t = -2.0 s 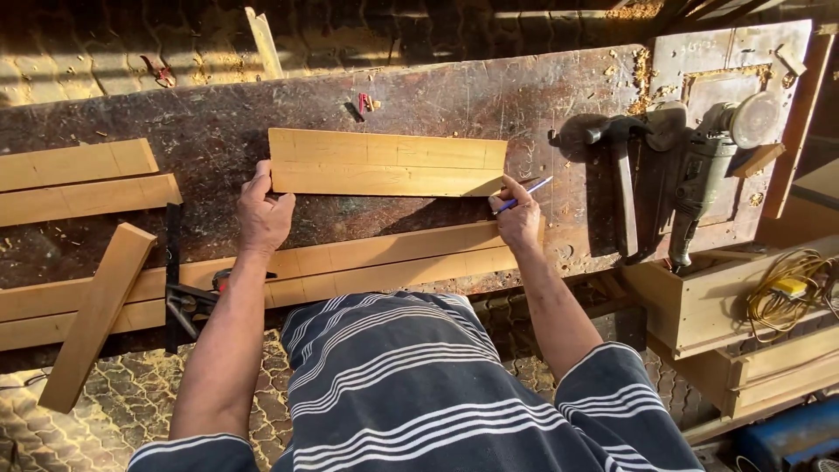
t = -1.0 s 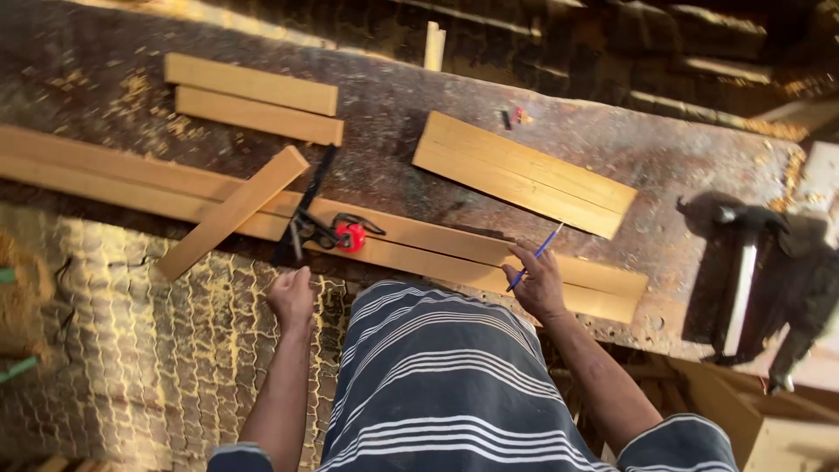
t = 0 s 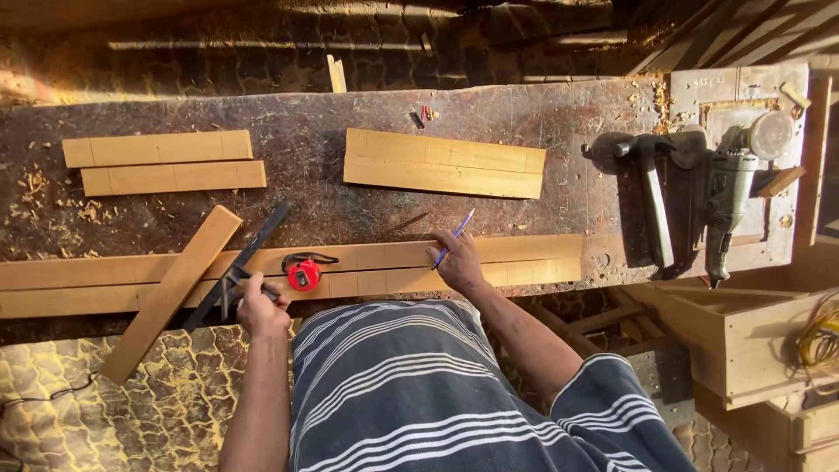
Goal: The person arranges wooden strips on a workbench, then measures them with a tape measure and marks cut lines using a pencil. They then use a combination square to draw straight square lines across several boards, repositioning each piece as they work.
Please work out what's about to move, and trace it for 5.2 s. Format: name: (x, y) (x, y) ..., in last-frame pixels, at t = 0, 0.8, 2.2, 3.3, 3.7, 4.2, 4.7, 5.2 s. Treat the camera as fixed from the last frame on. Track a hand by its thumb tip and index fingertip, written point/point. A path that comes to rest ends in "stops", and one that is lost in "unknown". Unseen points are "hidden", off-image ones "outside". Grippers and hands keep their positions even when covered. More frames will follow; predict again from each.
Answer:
blue pencil: (454, 239) (480, 248) (481, 231) (497, 225) (489, 150) (494, 223) (532, 220) (543, 204)
metal combination square: (236, 273) (456, 153) (481, 168) (478, 165) (473, 169) (479, 164) (523, 167) (534, 167)
left hand: (255, 273)/(263, 282) (418, 179)/(415, 182) (437, 208)/(438, 205) (432, 206)/(437, 203) (428, 210)/(435, 204) (434, 204)/(436, 202) (466, 207)/(470, 202) (476, 205)/(474, 204)
right hand: (430, 251)/(434, 233) (455, 257)/(460, 239) (461, 228)/(467, 208) (498, 211)/(495, 198) (486, 147)/(486, 142) (489, 219)/(486, 218) (528, 217)/(529, 213) (541, 201)/(542, 196)

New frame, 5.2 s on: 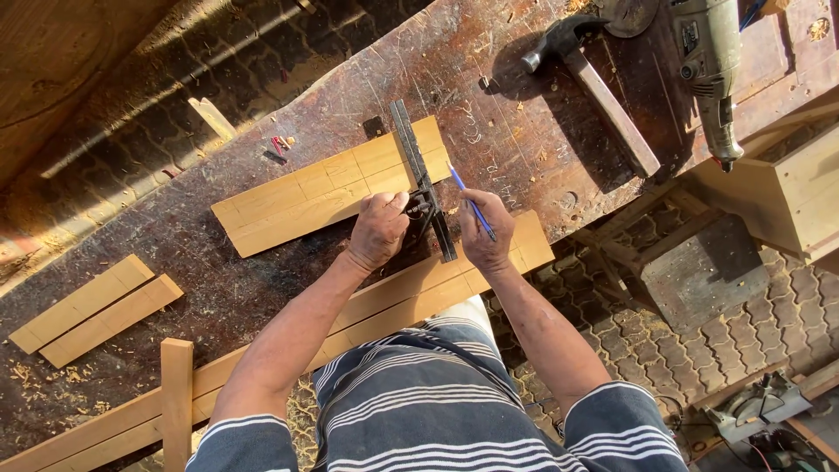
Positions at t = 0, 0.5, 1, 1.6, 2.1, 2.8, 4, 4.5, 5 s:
blue pencil: (472, 202) (456, 194) (453, 234) (381, 214) (379, 217) (378, 213) (355, 227) (353, 226) (372, 241)
metal combination square: (423, 191) (423, 191) (372, 220) (357, 223) (357, 223) (357, 219) (336, 229) stops
left hand: (404, 223)/(401, 224) (407, 221)/(404, 216) (356, 252)/(349, 255) (339, 257)/(335, 258) (338, 255)/(335, 256) (338, 252)/(336, 255) (317, 262)/(316, 264) stops
right hand: (468, 200)/(466, 193) (447, 188)/(448, 187) (445, 232)/(445, 223) (377, 215)/(373, 205) (380, 217)/(370, 207) (377, 213)/(369, 207) (349, 228)/(346, 219) (350, 227)/(345, 219) (363, 235)/(362, 236)

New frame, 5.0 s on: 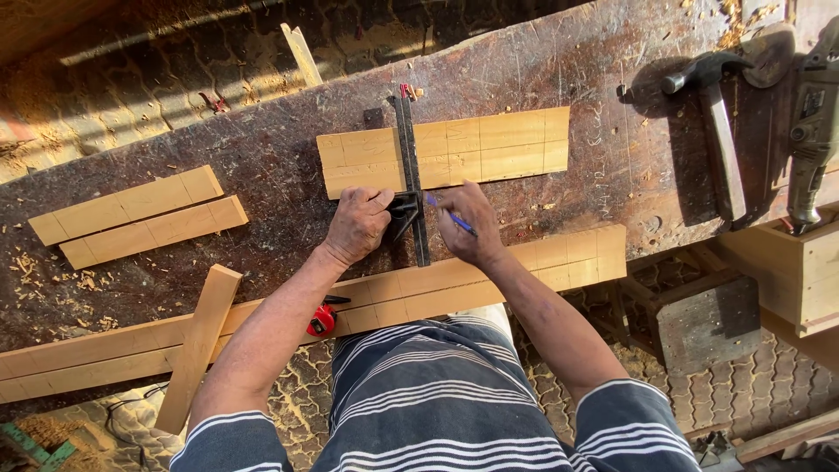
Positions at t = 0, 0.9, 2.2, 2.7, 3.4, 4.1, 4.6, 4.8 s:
blue pencil: (452, 216) (427, 166) (422, 157) (421, 155) (420, 153) (338, 187) (320, 173) (298, 123)
metal combination square: (412, 193) (339, 243) (353, 215) (353, 215) (354, 211) (363, 212) (361, 211) (366, 196)
left hand: (386, 220)/(382, 223) (356, 244)/(375, 251) (367, 207)/(394, 223) (369, 207)/(394, 222) (371, 202)/(396, 216) (376, 200)/(406, 213) (375, 199)/(406, 215) (382, 189)/(406, 206)
right hand: (445, 208)/(444, 209) (416, 203)/(409, 168) (417, 198)/(406, 165) (416, 196)/(404, 163) (416, 193)/(406, 162) (326, 202)/(337, 205) (313, 188)/(326, 189) (287, 129)/(288, 130)

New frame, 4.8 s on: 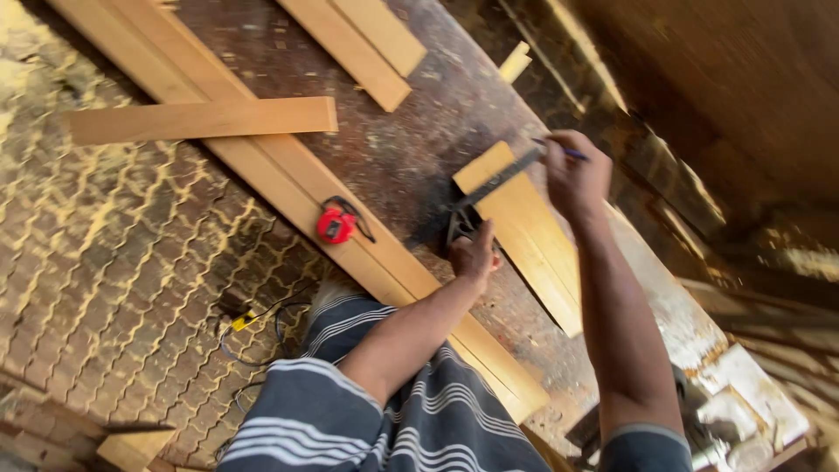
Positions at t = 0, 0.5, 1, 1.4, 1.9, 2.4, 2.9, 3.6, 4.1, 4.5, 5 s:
blue pencil: (562, 149) (610, 218) (365, 153) (363, 136) (521, 309) (537, 312) (583, 264) (599, 285) (591, 321) (560, 246) (439, 232)
metal combination square: (469, 206) (473, 203) (193, 210) (153, 186) (265, 139) (285, 148) (321, 159) (322, 166) stops
short pale wooden strip: (540, 229) (540, 229) (540, 229) (540, 229) (540, 229) (540, 229) (551, 244) (534, 234) (534, 237) (467, 158) (329, 28)
short pale wooden strip: (518, 249) (518, 249) (518, 249) (518, 249) (518, 249) (518, 249) (518, 250) (480, 242) stops
short reddish wooden strip: (202, 119) (202, 119) (202, 119) (238, 130) (472, 247) (473, 241) (466, 258) stops
left hand: (490, 220)/(481, 245) (482, 226)/(482, 238) (181, 234)/(198, 242) (147, 212)/(168, 219) (267, 193)/(285, 207) (297, 205)/(312, 221) (331, 193)/(332, 213) (348, 190)/(336, 205) (487, 174)/(478, 157) (407, 72)/(390, 65) (275, 106)/(251, 95)
right hand: (552, 141)/(546, 139) (600, 211)/(598, 196) (340, 199)/(340, 167) (347, 179)/(342, 142) (491, 310)/(512, 293) (503, 303)/(530, 299) (536, 263)/(574, 249) (571, 288)/(589, 278) (574, 298)/(583, 303) (523, 235)/(539, 233) (408, 239)/(427, 220)

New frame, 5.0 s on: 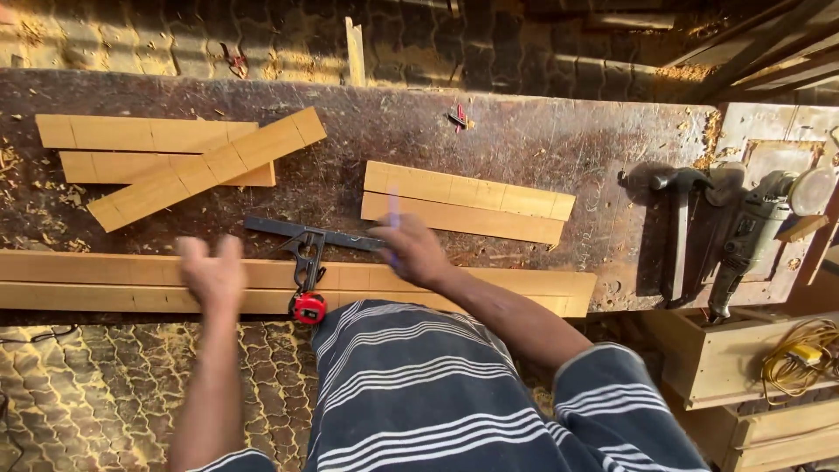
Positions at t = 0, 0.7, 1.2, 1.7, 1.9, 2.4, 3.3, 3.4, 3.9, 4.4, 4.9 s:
blue pencil: (393, 229) (525, 163) (595, 203) (612, 184) (601, 186) (531, 197) (496, 179) (528, 180) (533, 173) stops
metal combination square: (312, 240) (309, 234) (388, 183) (293, 204) (280, 235) (317, 252) (408, 166) (434, 166) (445, 165) (459, 162) (453, 159)
short pale wooden strip: (469, 191) (463, 165) (450, 169) (474, 171) (471, 171) (464, 169) stops
short reddish wooden strip: (463, 219) (465, 195) (456, 196) (475, 199) (472, 201) (463, 198) stops
left hand: (226, 245)/(207, 252) (331, 260)/(317, 258) (421, 206)/(409, 203) (335, 221)/(329, 220) (300, 255)/(293, 260) (319, 278)/(308, 285) (409, 178)/(406, 163) (436, 174)/(425, 174) (460, 163)/(453, 146) (475, 159)/(461, 147) (473, 159)/(459, 150)
right hand: (376, 254)/(375, 230) (510, 211)/(511, 162) (557, 201)/(578, 188) (572, 188)/(586, 175) (565, 187)/(579, 176) (499, 210)/(519, 175) (469, 224)/(479, 166) (494, 222)/(510, 167) (513, 211)/(520, 167) stops

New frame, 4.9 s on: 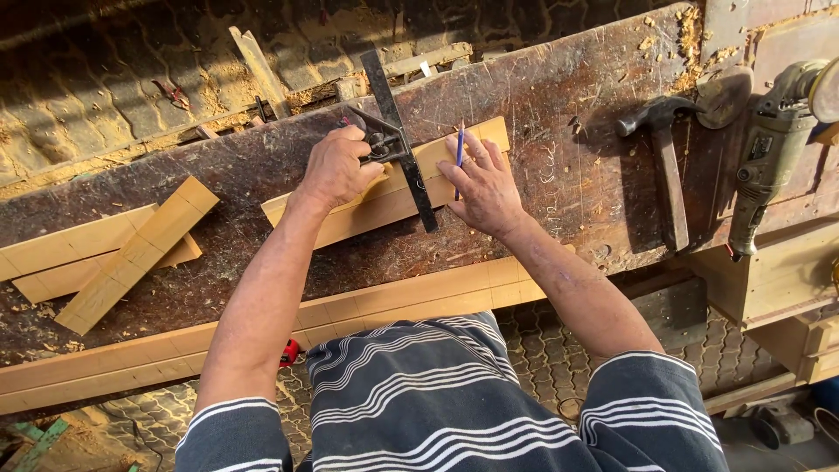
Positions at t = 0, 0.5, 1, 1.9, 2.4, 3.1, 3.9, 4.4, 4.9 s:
blue pencil: (459, 160) (457, 159) (458, 159) (457, 206) (466, 258) (487, 225) (518, 214) (515, 207) (518, 203)
metal combination square: (396, 142) (396, 142) (394, 143) (397, 144) (397, 141) (434, 131) (463, 124) stops
left hand: (381, 172)/(364, 167) (384, 170)/(366, 161) (377, 173)/(358, 166) (374, 173)/(360, 162) (375, 172)/(363, 160) (403, 161)/(388, 164) (439, 154)/(423, 140) stops
right hand: (453, 203)/(441, 163) (454, 203)/(440, 162) (454, 202)/(441, 163) (448, 204)/(447, 193) (458, 253)/(455, 249) (460, 226)/(473, 218) (491, 217)/(508, 202) (512, 204)/(510, 196) (516, 201)/(512, 194)

